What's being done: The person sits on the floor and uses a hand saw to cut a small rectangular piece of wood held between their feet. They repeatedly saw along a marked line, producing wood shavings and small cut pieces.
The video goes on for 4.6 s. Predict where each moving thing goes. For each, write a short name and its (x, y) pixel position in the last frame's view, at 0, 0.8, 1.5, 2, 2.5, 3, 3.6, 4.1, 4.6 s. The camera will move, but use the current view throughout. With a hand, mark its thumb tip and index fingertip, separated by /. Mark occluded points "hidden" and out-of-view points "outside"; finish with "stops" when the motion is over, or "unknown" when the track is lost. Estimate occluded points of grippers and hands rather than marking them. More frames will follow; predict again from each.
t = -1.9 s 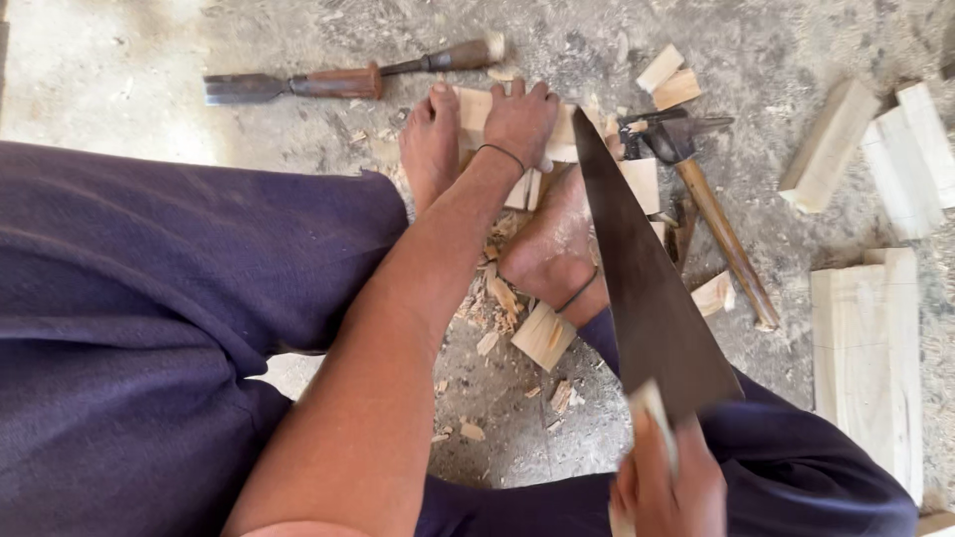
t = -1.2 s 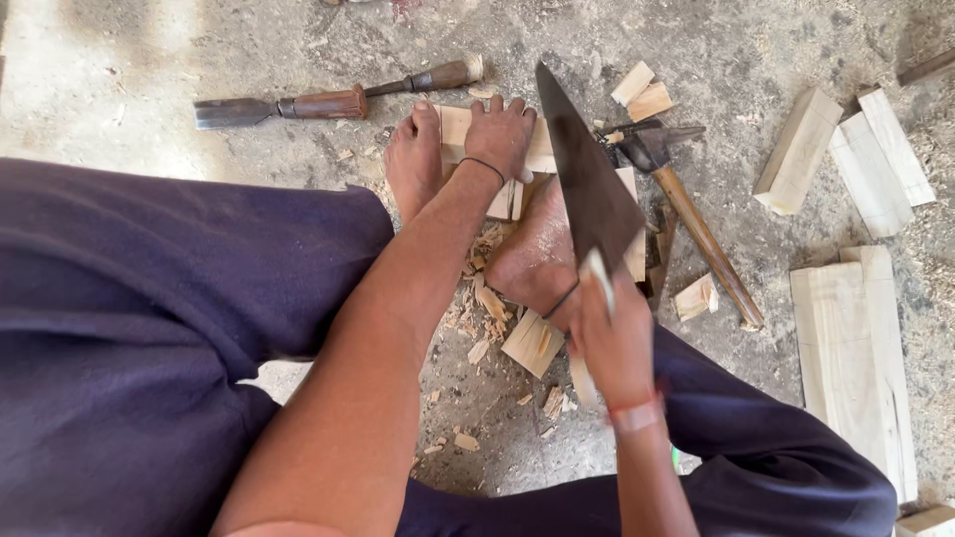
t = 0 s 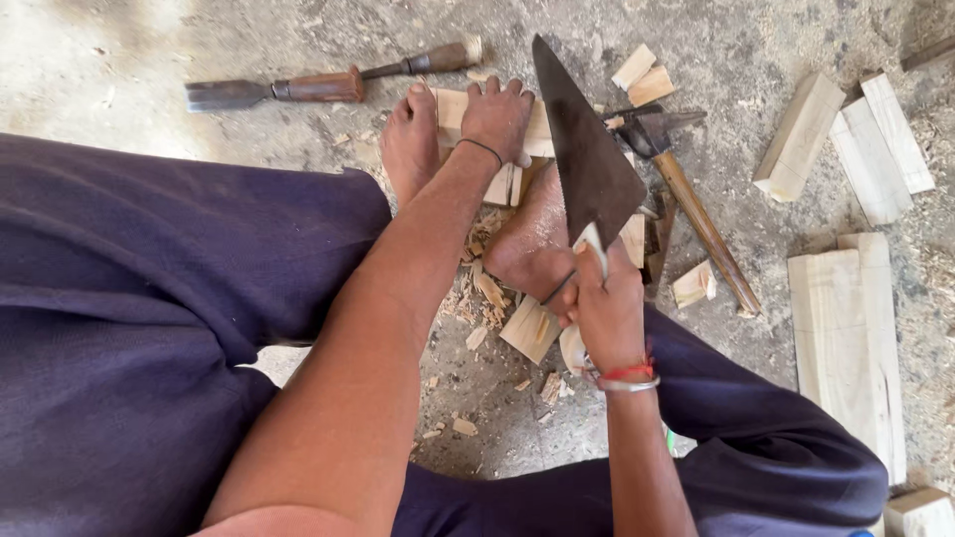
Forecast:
hand saw with dark blade and white handle: (591, 167) (645, 326) (607, 230) (621, 266) (627, 300) (619, 311) (597, 185) (600, 192) (610, 226)
right hand: (587, 273)/(584, 288) (636, 418)/(633, 392) (598, 325)/(596, 331) (609, 368)/(605, 354) (616, 401)/(614, 386) (607, 423)/(604, 408) (595, 293)/(582, 301) (600, 304)/(593, 311) (603, 317)/(594, 321)

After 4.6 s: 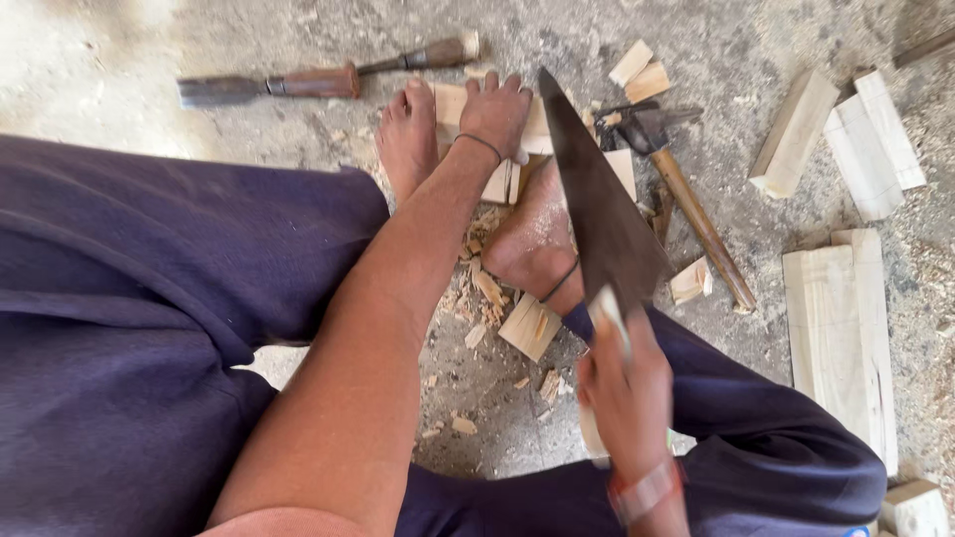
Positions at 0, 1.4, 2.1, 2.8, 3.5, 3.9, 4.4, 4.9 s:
hand saw with dark blade and white handle: (607, 224) (601, 244) (692, 317) (668, 304) (682, 296) (692, 282) (707, 302) (815, 272)
pale rectangular wood block with marked lines: (497, 115) (493, 116) (494, 101) (492, 122) (472, 72) (403, 26) outside outside
left hand: (517, 165)/(520, 101) (517, 167)/(521, 95) (505, 116)/(525, 74) (500, 129)/(529, 95) (499, 92)/(518, 48) (443, 50)/outside (447, 4)/outside (613, 82)/(649, 42)
right hand: (601, 316)/(592, 320) (598, 352)/(592, 342) (698, 464)/(689, 425) (676, 432)/(665, 400) (683, 440)/(669, 403) (695, 422)/(676, 380) (708, 424)/(696, 389) (789, 383)/(777, 360)

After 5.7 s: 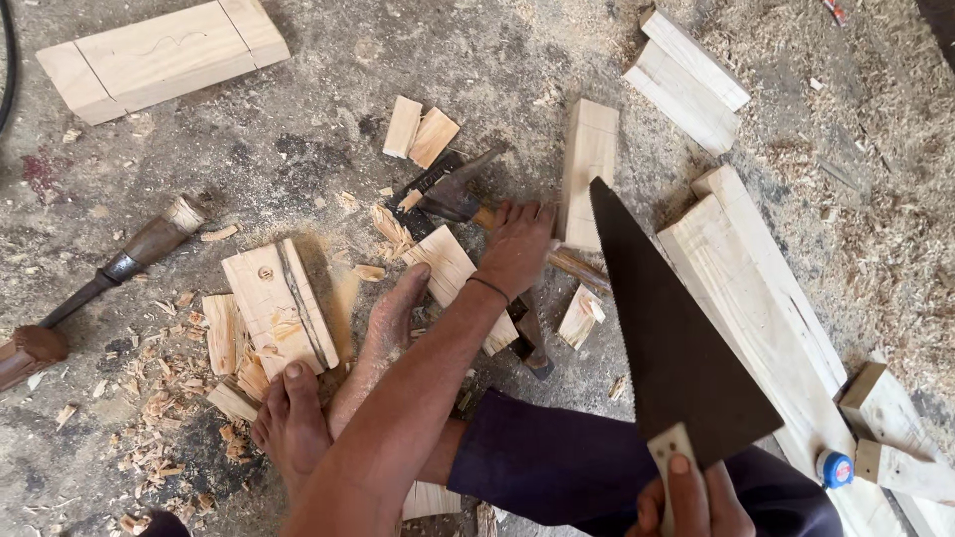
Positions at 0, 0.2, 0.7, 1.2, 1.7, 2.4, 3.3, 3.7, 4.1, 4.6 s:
hand saw with dark blade and white handle: (679, 346) (680, 365) (686, 343) (723, 331) (644, 318) (463, 415) (447, 338) (419, 343) (441, 348) (427, 321)
pale rectangular wood block with marked lines: (589, 172) (589, 172) (587, 167) (563, 150) (258, 252) (263, 261) (267, 270) (264, 283) stops
left hand: (556, 246)/(550, 210) (573, 238)/(562, 197) (575, 225)/(555, 190) (558, 180)/(537, 191) (195, 296)/(191, 230) (319, 245)/(310, 210) (355, 277)/(316, 200) (356, 289)/(323, 208) stops
right hand: (682, 458)/(672, 422) (699, 465)/(688, 433) (711, 455)/(694, 430) (734, 459)/(710, 415) (667, 455)/(638, 423) outside/(499, 533) (500, 459)/(503, 485) (476, 465)/(463, 450) (496, 476)/(480, 464) (480, 440)/(478, 452)

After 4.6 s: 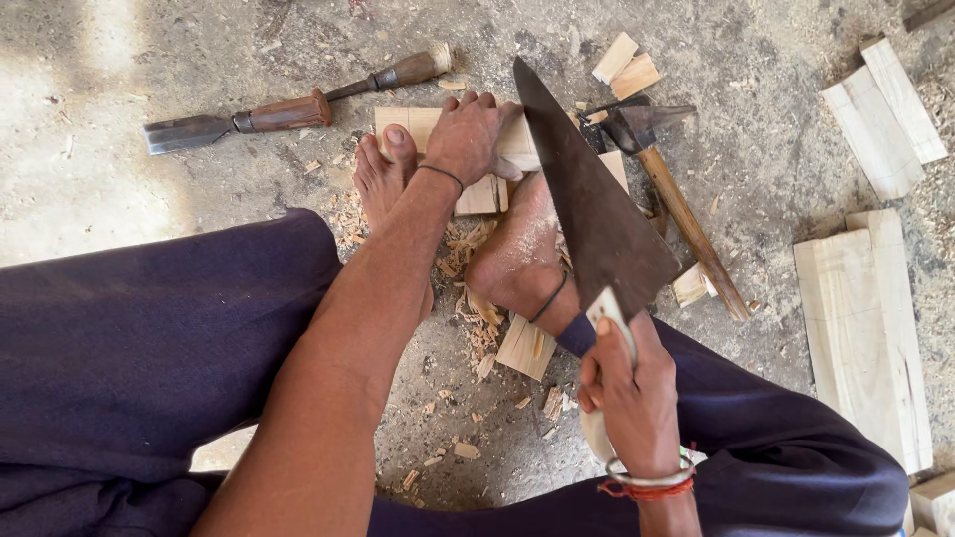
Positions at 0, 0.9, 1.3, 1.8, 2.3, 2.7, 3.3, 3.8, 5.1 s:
hand saw with dark blade and white handle: (597, 209) (579, 179) (573, 161) (574, 168) (599, 220) (620, 281) (626, 290) (620, 280) (592, 223)
right hand: (601, 323)/(591, 335) (586, 290)/(572, 294) (575, 265)/(567, 277) (576, 267)/(566, 270) (601, 328)/(592, 333) (609, 393)/(604, 374) (618, 402)/(613, 386) (612, 401)/(607, 391) (594, 332)/(589, 335)

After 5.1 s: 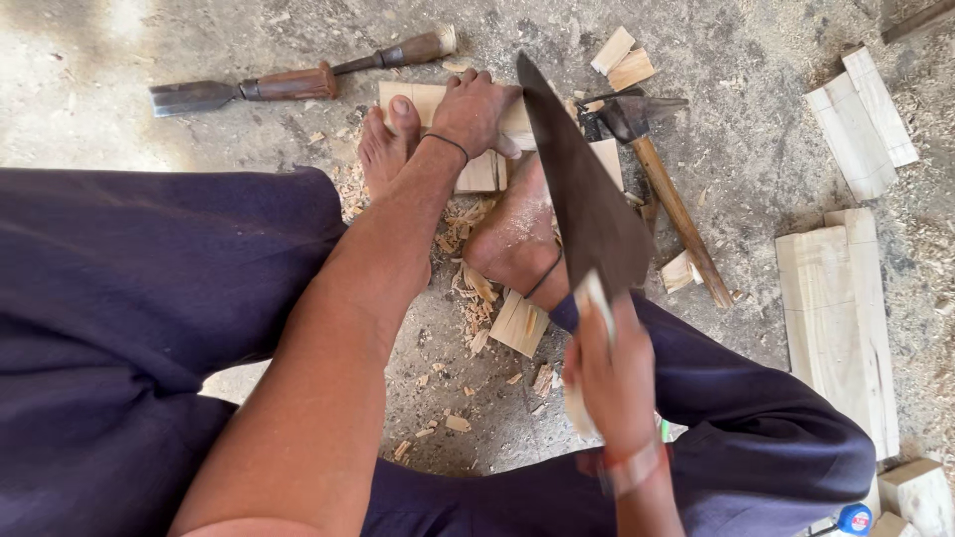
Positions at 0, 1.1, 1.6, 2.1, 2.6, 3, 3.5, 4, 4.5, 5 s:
hand saw with dark blade and white handle: (588, 201) (617, 277) (577, 174) (586, 203) (598, 235) (630, 301) (612, 264) (585, 219) (566, 169) (599, 198)
left hand: (508, 162)/(516, 93) (510, 167)/(505, 93) (502, 162)/(497, 89) (503, 163)/(500, 94) (505, 164)/(500, 96) (502, 162)/(503, 100) (502, 163)/(502, 99) (500, 160)/(501, 100) (500, 162)/(499, 98) (500, 157)/(501, 91)
right hand: (586, 306)/(581, 310) (613, 402)/(610, 373) (576, 268)/(568, 283) (586, 311)/(579, 313) (594, 347)/(593, 358) (627, 403)/(620, 386) (613, 380)/(610, 362) (591, 329)/(585, 338) (569, 284)/(565, 281) (600, 307)/(590, 309)

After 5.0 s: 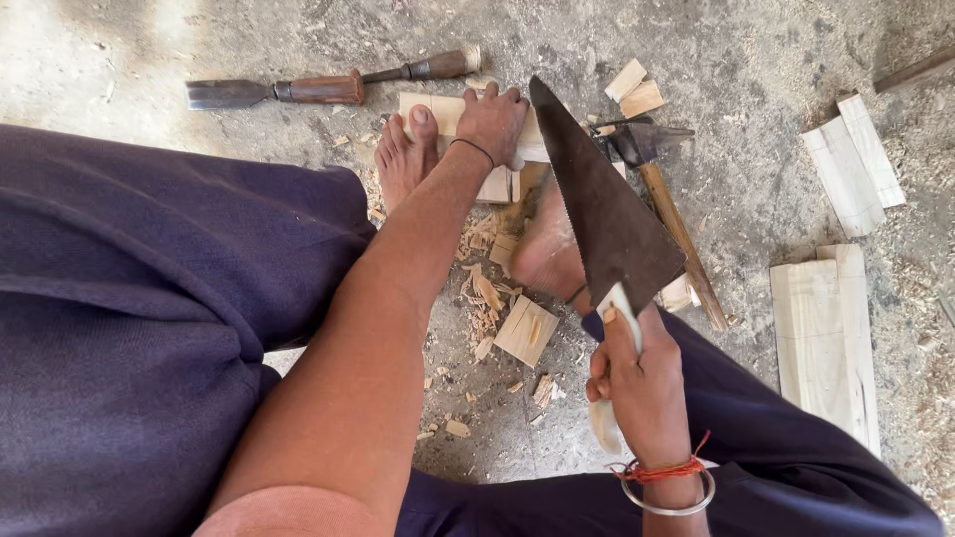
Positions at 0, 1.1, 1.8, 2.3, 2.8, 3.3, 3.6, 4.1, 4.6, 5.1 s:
hand saw with dark blade and white handle: (612, 216) (613, 223) (601, 224) (586, 173) (595, 182) (592, 210) (620, 294) (613, 274) (603, 252) (591, 222)
right hand: (608, 320)/(597, 322) (609, 321)/(597, 320) (594, 319)/(586, 326) (584, 266)/(578, 275) (581, 272)/(577, 280) (585, 301)/(579, 309) (603, 404)/(600, 399) (602, 386)/(597, 372) (593, 363)/(587, 355) (582, 325)/(577, 333)

